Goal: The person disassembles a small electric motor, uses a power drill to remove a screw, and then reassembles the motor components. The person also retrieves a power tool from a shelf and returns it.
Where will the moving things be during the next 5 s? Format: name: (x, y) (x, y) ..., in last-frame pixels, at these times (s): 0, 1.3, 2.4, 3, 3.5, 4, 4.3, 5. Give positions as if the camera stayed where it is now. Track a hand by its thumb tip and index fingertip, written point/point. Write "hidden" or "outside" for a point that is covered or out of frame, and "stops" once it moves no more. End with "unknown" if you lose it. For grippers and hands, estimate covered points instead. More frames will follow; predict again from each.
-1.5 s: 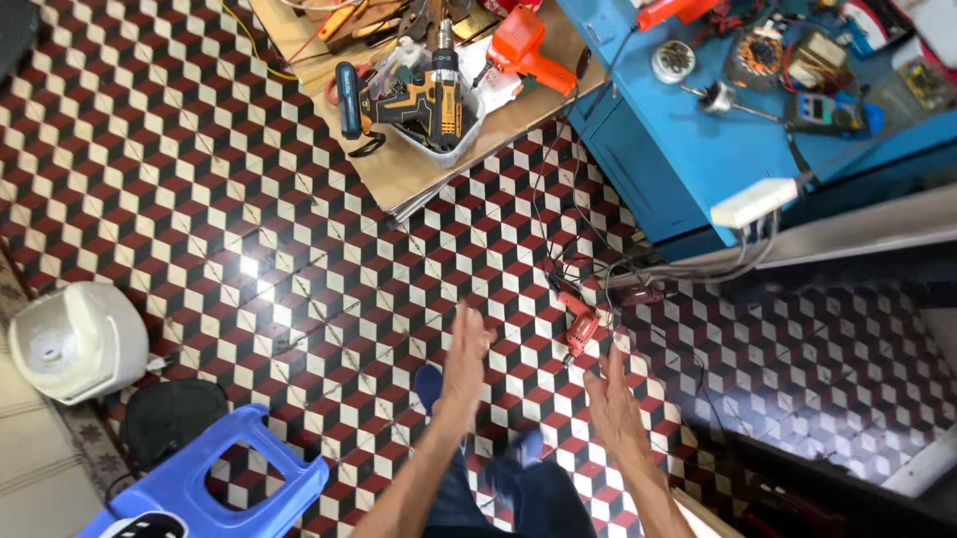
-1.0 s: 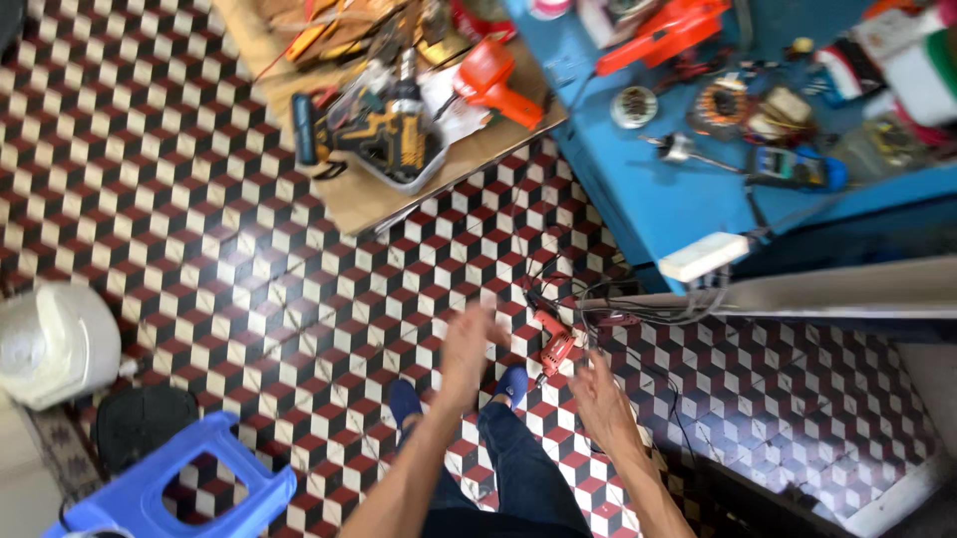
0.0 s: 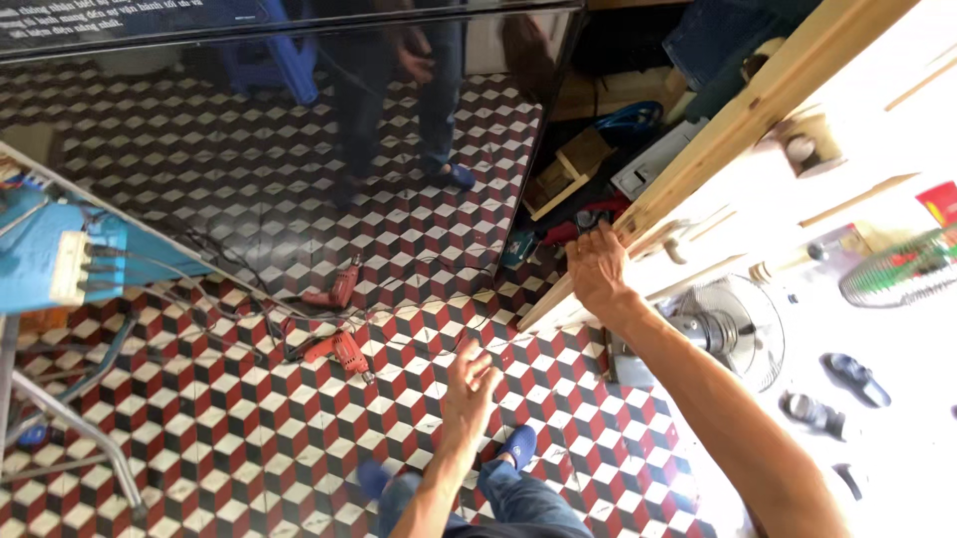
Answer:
cream panelled wooden door: (748, 187) outside (717, 192) outside stops
small wooden stool with black padded top: (565, 172) (565, 172) (565, 172) (565, 172) (565, 172) (530, 9) (526, 76) (556, 189)
left hand: (494, 370)/(474, 344) (556, 349)/(547, 317) (501, 210)/(492, 190) (489, 140)/(483, 125) (498, 121)/(488, 108) (526, 58)/(521, 54) (496, 81)/(494, 61) (521, 127)/(512, 122)
right hand: (574, 265)/(575, 252) (621, 411)/(627, 377) (587, 278)/(599, 296) (533, 69)/(559, 85) (537, 35)/(563, 43) (539, 32)/(576, 34) (579, 71)/(578, 79) (578, 108)/(585, 130)

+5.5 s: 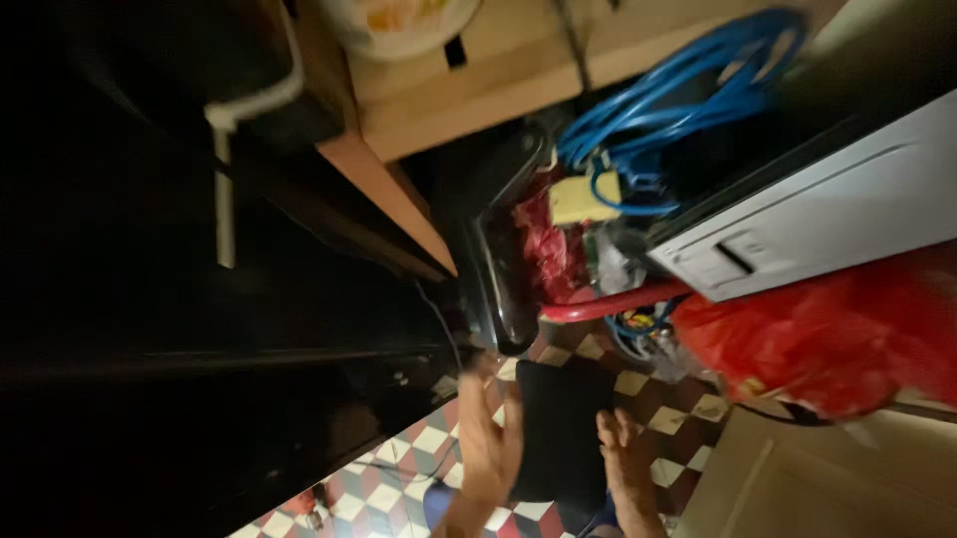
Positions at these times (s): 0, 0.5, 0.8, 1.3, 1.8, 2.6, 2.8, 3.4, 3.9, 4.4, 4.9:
fan motor on glossy dark base: (493, 262) (453, 295) (478, 323) (503, 327) (525, 349) (633, 533) (644, 490) (678, 426) (664, 353) (576, 371) (576, 371)
fan motor on dusty dark base with wrapped cord: hidden hidden hidden hidden hidden hidden hidden (597, 193) (527, 149) (464, 110) (489, 71)
left hand: (515, 383)/(492, 358) (466, 311)/(440, 341) (479, 337)/(478, 349) (522, 382)/(513, 388) (561, 458)/(544, 457) outside/(515, 510) outside/(568, 493) (663, 391)/(652, 385) (495, 206)/(507, 209) (465, 94)/(397, 100) (472, 33)/(438, 51)
right hand: (606, 419)/(615, 416) (555, 414)/(560, 391) (560, 352)/(561, 333) (474, 246)/(498, 217) (529, 297)/(538, 269) (703, 515)/(688, 492) (701, 479)/(695, 470) (717, 424)/(701, 411) (686, 349)/(665, 337) (690, 391)/(668, 369) (582, 388)/(580, 368)

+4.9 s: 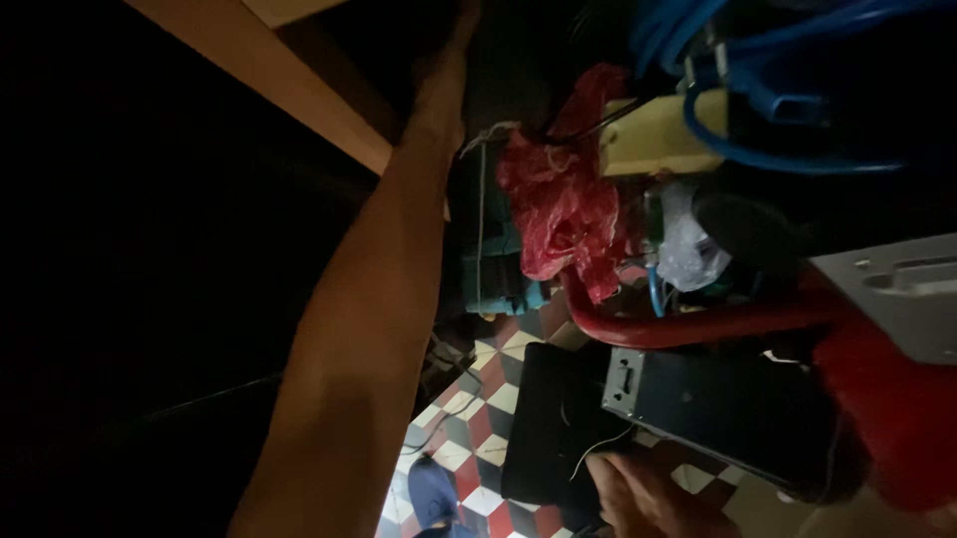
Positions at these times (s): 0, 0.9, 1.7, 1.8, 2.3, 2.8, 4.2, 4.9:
fan motor on dusty dark base with wrapped cord: (505, 75) (515, 276) (491, 401) (497, 420) outside outside hidden hidden
left hand: (472, 20)/(442, 51) (511, 283)/(501, 289) (483, 473)/(449, 437) (486, 521)/(441, 470) outside unknown
right hand: (612, 469)/(610, 439) (594, 389)/(598, 368) (537, 325)/(540, 325) (544, 364)/(551, 356) outside outside unknown

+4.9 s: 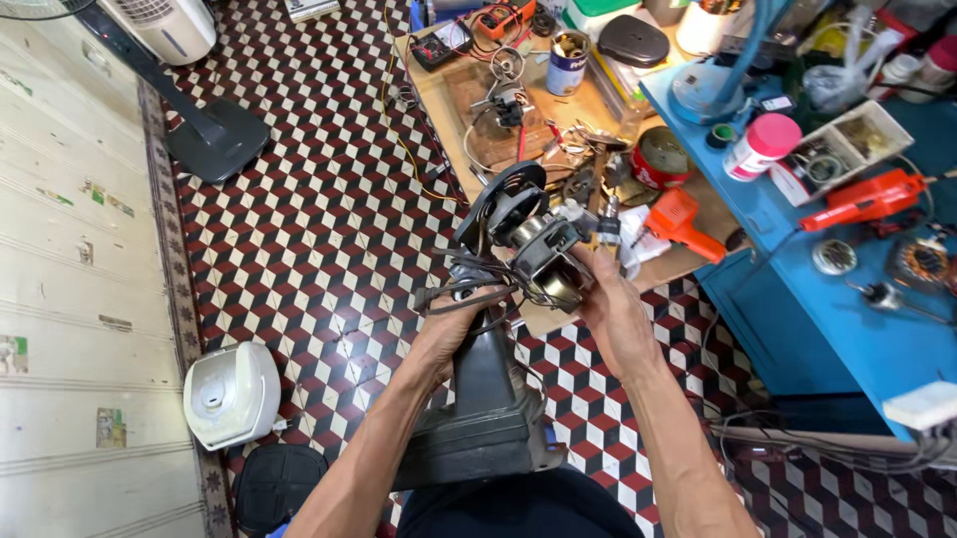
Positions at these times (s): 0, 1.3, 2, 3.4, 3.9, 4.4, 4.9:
fan motor on dusty dark base with wrapped cord: (490, 336) (446, 62) (492, 8) outside (532, 15) (555, 59) (554, 86)
left hand: (498, 289)/(500, 294) (453, 29)/(458, 47) outside/(507, 1) outside/(530, 0) (540, 6)/(547, 24) (559, 46)/(562, 69) (541, 82)/(544, 110)
right hand: (605, 255)/(565, 247) (512, 9)/(504, 29) outside outside outside (595, 36)/(596, 55) (578, 64)/(580, 77)

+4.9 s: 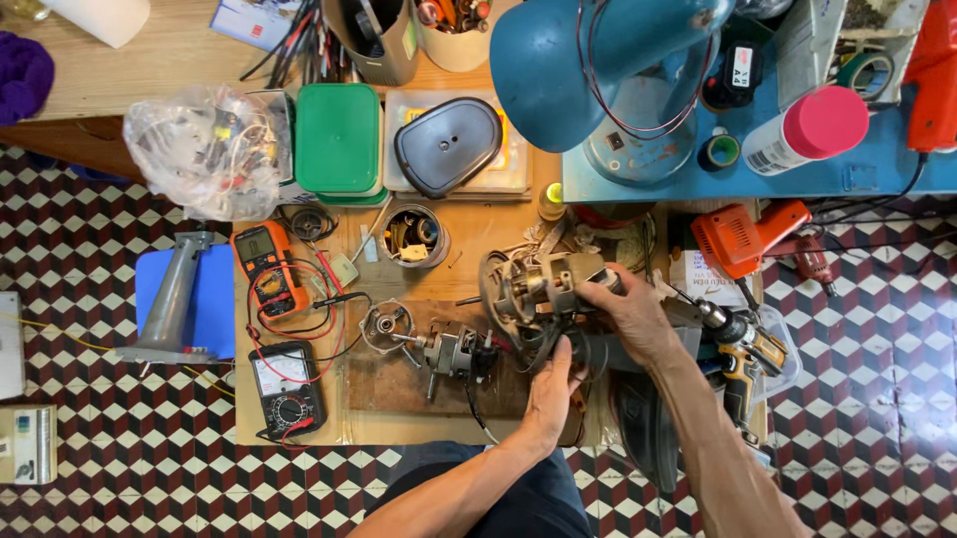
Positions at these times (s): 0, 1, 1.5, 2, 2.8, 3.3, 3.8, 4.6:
left hand: (557, 345)/(579, 344) (491, 287)/(504, 290) (482, 288)/(492, 292) (483, 293)/(496, 294) (488, 297)/(499, 297) (489, 295)/(500, 296) (497, 295)/(511, 294) (491, 296)/(503, 296)
right hand: (585, 286)/(583, 277) (605, 312)/(603, 292) (591, 310)/(591, 293) (605, 303)/(599, 284) (610, 292)/(600, 285) (608, 292)/(604, 282) (609, 306)/(611, 296) (591, 313)/(600, 305)

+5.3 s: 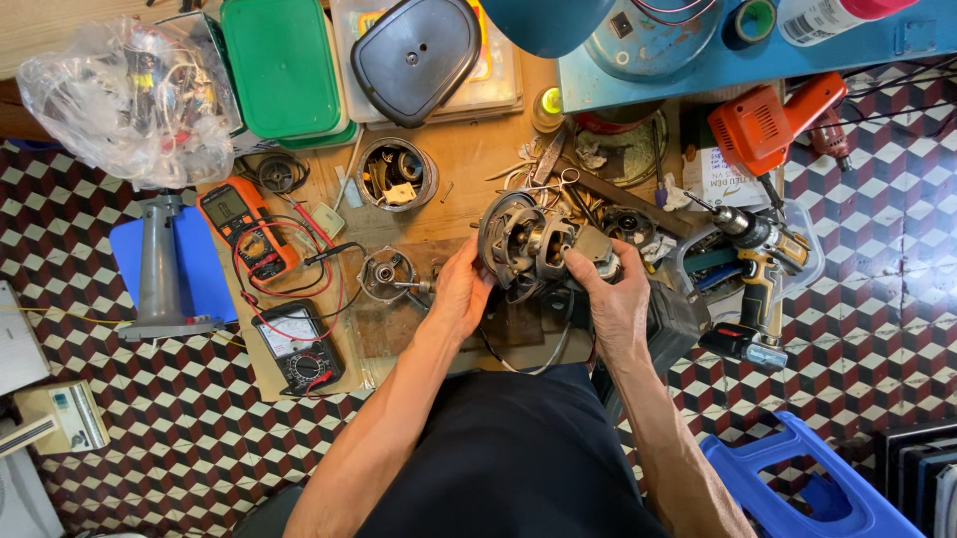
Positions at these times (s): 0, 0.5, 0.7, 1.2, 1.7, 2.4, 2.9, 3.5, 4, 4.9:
fan motor on dusty dark base with wrapped cord: (565, 281) (564, 271) (565, 267) (563, 264) (563, 264) (566, 268) (566, 263) (563, 284) (575, 292) outside
left hand: (472, 234)/(491, 229) (509, 231)/(508, 213) (510, 230)/(511, 210) (502, 231)/(507, 212) (501, 232)/(505, 212) (510, 230)/(507, 217) (510, 231)/(502, 212) (504, 237)/(498, 216) (502, 233)/(496, 209) (633, 416)/(642, 397)
right hand: (572, 256)/(590, 241) (572, 238)/(595, 229) (574, 231)/(598, 224) (570, 223)/(602, 220) (572, 220)/(596, 219) (628, 211)/(591, 214) (635, 210)/(592, 214) (634, 364)/(652, 363) (606, 370)/(659, 361) outside

